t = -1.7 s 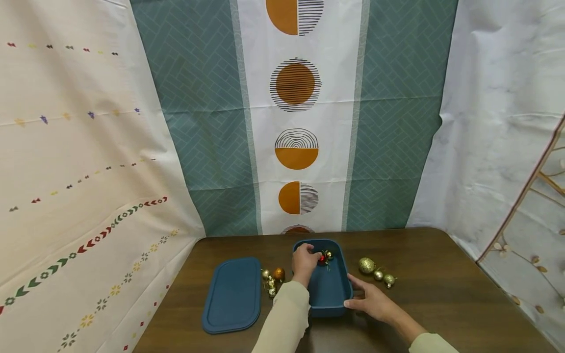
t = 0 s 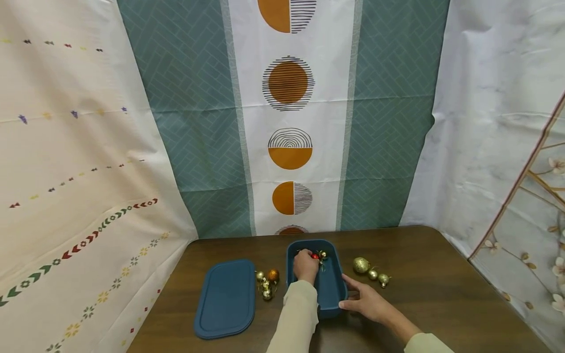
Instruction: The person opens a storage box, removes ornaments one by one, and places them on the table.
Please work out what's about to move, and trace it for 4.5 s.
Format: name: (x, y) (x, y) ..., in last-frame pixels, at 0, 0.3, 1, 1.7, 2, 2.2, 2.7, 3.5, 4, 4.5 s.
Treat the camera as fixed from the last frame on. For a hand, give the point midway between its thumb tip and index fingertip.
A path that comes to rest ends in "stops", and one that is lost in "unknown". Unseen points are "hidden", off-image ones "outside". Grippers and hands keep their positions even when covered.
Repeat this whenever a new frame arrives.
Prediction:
bright red ball ornament: (315, 257) (314, 251) (299, 242) (263, 273) (256, 293) (258, 298) stops
left hand: (312, 258) (312, 251) (296, 242) (260, 274) (255, 294) (256, 300) (258, 304) (257, 284) (291, 259) (314, 245)

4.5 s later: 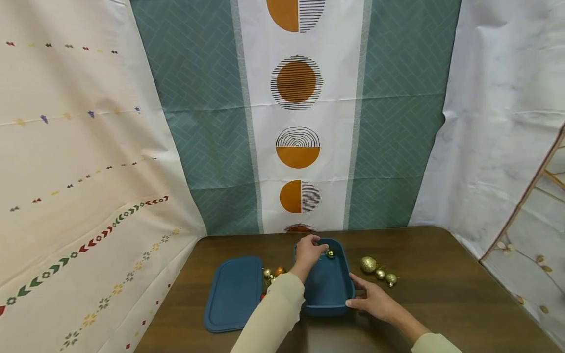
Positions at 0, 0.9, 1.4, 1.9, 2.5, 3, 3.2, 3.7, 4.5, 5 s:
small gold ball ornament: (330, 254) (330, 254) (331, 253) (334, 256) (313, 235) (274, 249) (273, 257) (272, 264) stops
left hand: (321, 243) (329, 244) (328, 251) (331, 257) (310, 239) (270, 252) (269, 260) (270, 265) (271, 259) (285, 272)
right hand: (346, 289) (346, 288) (346, 287) (346, 288) (346, 288) (346, 288) (346, 289) (346, 288) (345, 255) (327, 245)

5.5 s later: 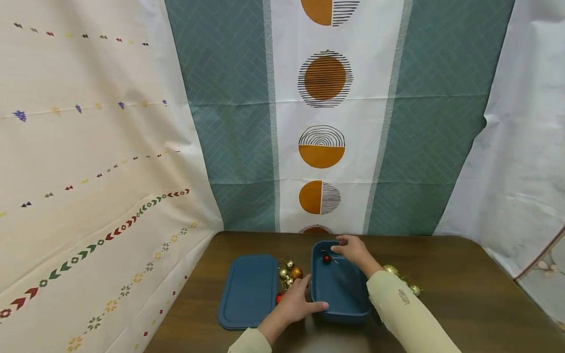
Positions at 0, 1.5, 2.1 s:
small dark red ball ornament: (327, 259) (334, 239) (389, 268)
right hand: (333, 245) (332, 241) (385, 268)

